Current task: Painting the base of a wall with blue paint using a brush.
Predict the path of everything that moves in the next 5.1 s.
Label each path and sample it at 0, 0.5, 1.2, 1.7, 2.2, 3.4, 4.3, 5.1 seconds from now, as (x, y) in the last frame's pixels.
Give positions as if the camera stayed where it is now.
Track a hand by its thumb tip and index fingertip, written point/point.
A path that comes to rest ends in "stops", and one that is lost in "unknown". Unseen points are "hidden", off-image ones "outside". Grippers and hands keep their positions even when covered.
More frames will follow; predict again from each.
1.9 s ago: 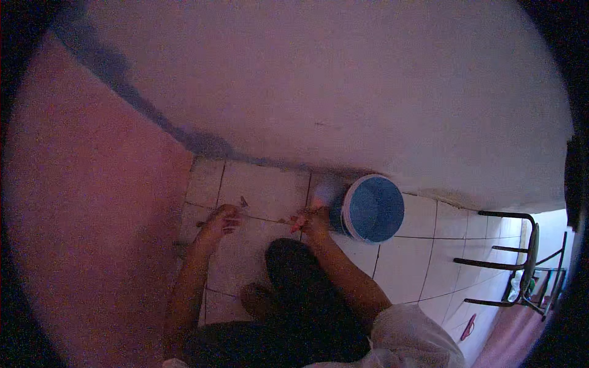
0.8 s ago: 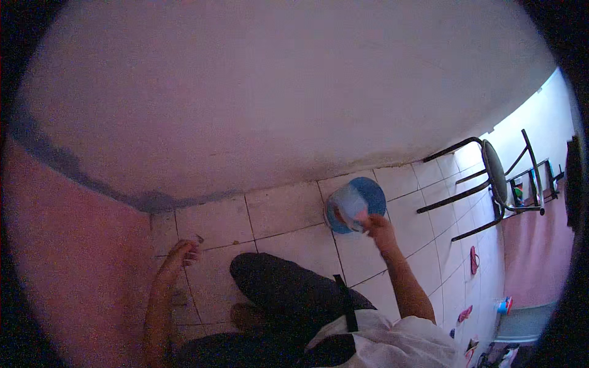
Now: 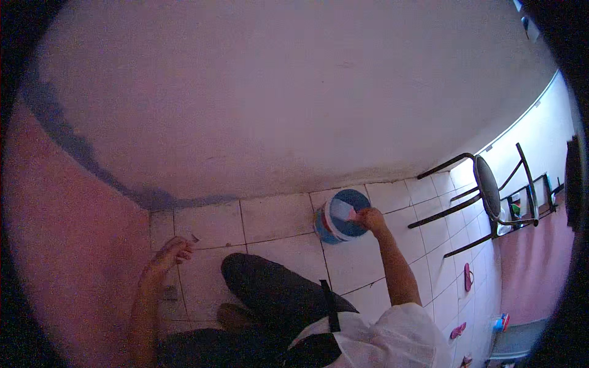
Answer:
paintbrush with orange handle: (350, 214) (333, 212) (353, 210) (331, 213) (343, 215) (242, 217) (236, 220) (243, 223)
left hand: (183, 241)/(189, 247) (197, 233)/(200, 237) (202, 222)/(206, 229) (201, 225)/(205, 231) (203, 224)/(206, 231) (193, 260)/(197, 263) (193, 268)/(197, 270) (188, 271)/(195, 273)
right hand: (358, 219)/(362, 219) (332, 209)/(343, 210) (359, 217)/(366, 222) (329, 211)/(340, 214) (349, 222)/(348, 226) (240, 225)/(239, 223) (233, 227)/(234, 224) (243, 233)/(241, 232)

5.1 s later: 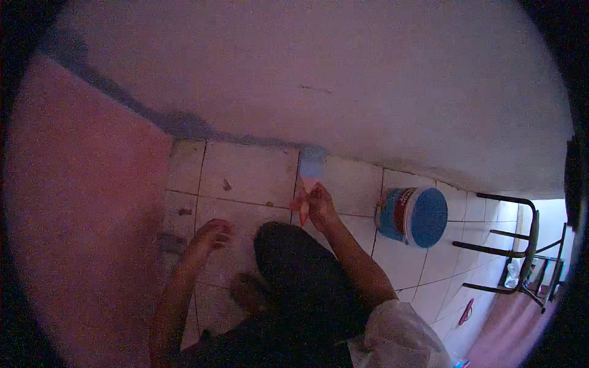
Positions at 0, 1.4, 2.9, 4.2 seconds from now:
paintbrush with orange handle: (309, 179) (336, 186) (336, 192) (307, 196)
left hand: (219, 226)/(227, 228) (212, 225)/(220, 226) (213, 227)/(222, 227) (207, 229)/(215, 230)
right hand: (305, 192)/(303, 191) (337, 201)/(333, 200) (336, 204)/(335, 203) (311, 212)/(312, 215)

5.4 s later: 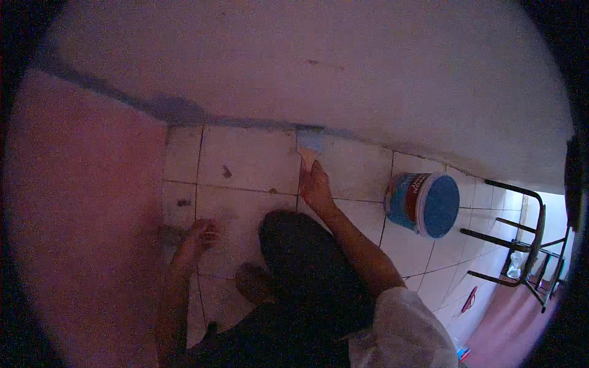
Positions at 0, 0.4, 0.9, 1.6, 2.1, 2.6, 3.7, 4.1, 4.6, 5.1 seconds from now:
paintbrush with orange handle: (308, 153) (303, 165) (279, 151) (300, 160) (317, 164) (456, 208) (444, 203) (433, 190) (435, 213) (368, 168)
left hand: (183, 235)/(198, 230) (209, 223)/(217, 222) (209, 224)/(218, 224) (212, 221)/(220, 223) (218, 213)/(225, 214) (249, 191)/(253, 192) (258, 211)/(262, 216) (255, 214)/(257, 210) (290, 197)/(282, 198) (339, 164)/(340, 168)
right hand: (308, 164)/(301, 163) (301, 178)/(294, 180) (272, 161)/(269, 167) (294, 177)/(295, 178) (320, 179)/(317, 183) (461, 209)/(469, 213) (444, 201)/(452, 204) (433, 194)/(444, 192) (447, 226)/(440, 235) (369, 182)/(363, 183)

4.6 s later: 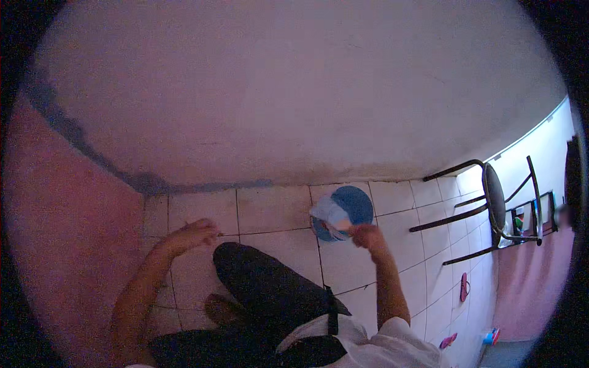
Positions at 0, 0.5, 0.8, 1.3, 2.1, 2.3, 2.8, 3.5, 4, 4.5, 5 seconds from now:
paintbrush with orange handle: (339, 222) (290, 207) (305, 200) (294, 211) (285, 202) (289, 213) (278, 204) (311, 207) (340, 222) (299, 205) (305, 203)
blue paint bucket: (344, 213) (344, 213) (344, 213) (344, 213) (344, 213) (344, 213) (344, 213) (358, 215) (377, 207) stops
left hand: (215, 230)/(215, 234) (258, 209)/(262, 212) (266, 203)/(274, 202) (247, 210)/(255, 209) (239, 214)/(251, 211) stops
right hand: (354, 227)/(353, 237) (294, 218)/(289, 220) (303, 213)/(302, 211) (296, 221)/(294, 228) (288, 212)/(284, 217) (291, 223)/(289, 226) (281, 216)/(280, 220) (315, 220)/(312, 222) (345, 229)/(341, 231) (304, 213)/(302, 216) (310, 215)/(307, 218)

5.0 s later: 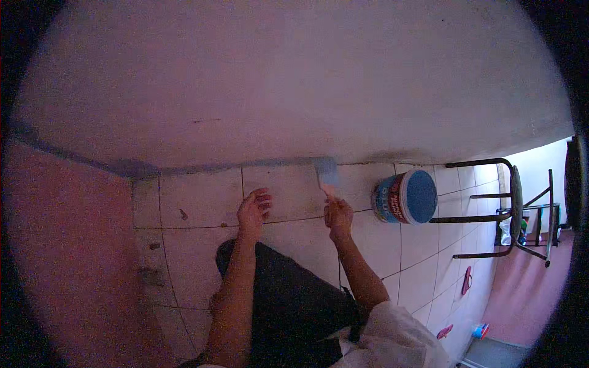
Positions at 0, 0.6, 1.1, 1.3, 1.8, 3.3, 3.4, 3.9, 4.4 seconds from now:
paintbrush with orange handle: (328, 185) (321, 182) (318, 180) (301, 180) (308, 181) (361, 200) (388, 202) (356, 194) (338, 157)
left hand: (251, 194)/(264, 189) (251, 193)/(263, 189) (260, 189)/(272, 186) (245, 195)/(258, 192) (259, 191)/(272, 188) (242, 190)/(252, 187) (249, 191)/(255, 190) (209, 184)/(204, 169) (225, 152)/(252, 128)
right hand: (333, 200)/(329, 203) (324, 194)/(320, 198) (314, 193)/(315, 197) (305, 190)/(301, 195) (308, 192)/(304, 198) (363, 218)/(362, 221) (387, 221)/(386, 223) (351, 212)/(354, 216) (314, 201)/(318, 187)

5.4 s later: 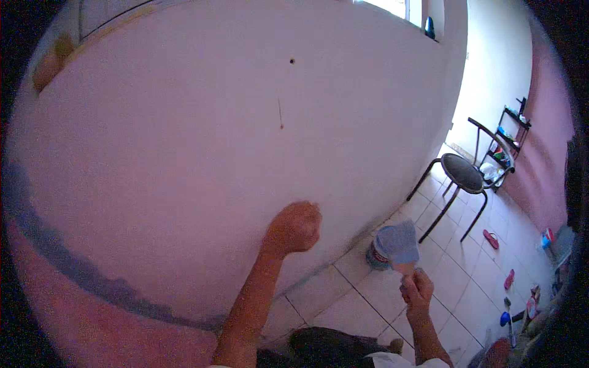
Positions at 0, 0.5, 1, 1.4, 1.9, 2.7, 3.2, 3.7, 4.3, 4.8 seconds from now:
paintbrush with orange handle: (403, 259) (446, 284) (410, 241) (386, 241) (381, 249) (390, 248) (344, 277) (334, 273) (335, 283) (336, 273)
left hand: (316, 229)/(315, 217) (314, 229)/(315, 217) (314, 240)/(311, 233) (335, 293)/(335, 290) (338, 299)/(337, 298) (339, 293)/(340, 291) (322, 288)/(325, 286) (321, 288)/(325, 286) (319, 291)/(324, 289) (322, 292)/(326, 289)
right hand: (407, 281)/(408, 283) (447, 303)/(445, 310) (419, 243)/(424, 248) (389, 238)/(397, 236) (386, 248)/(393, 249) (400, 249)/(402, 256) (351, 281)/(352, 283) (342, 279)/(343, 282) (342, 290)/(342, 292) (342, 281)/(342, 284)

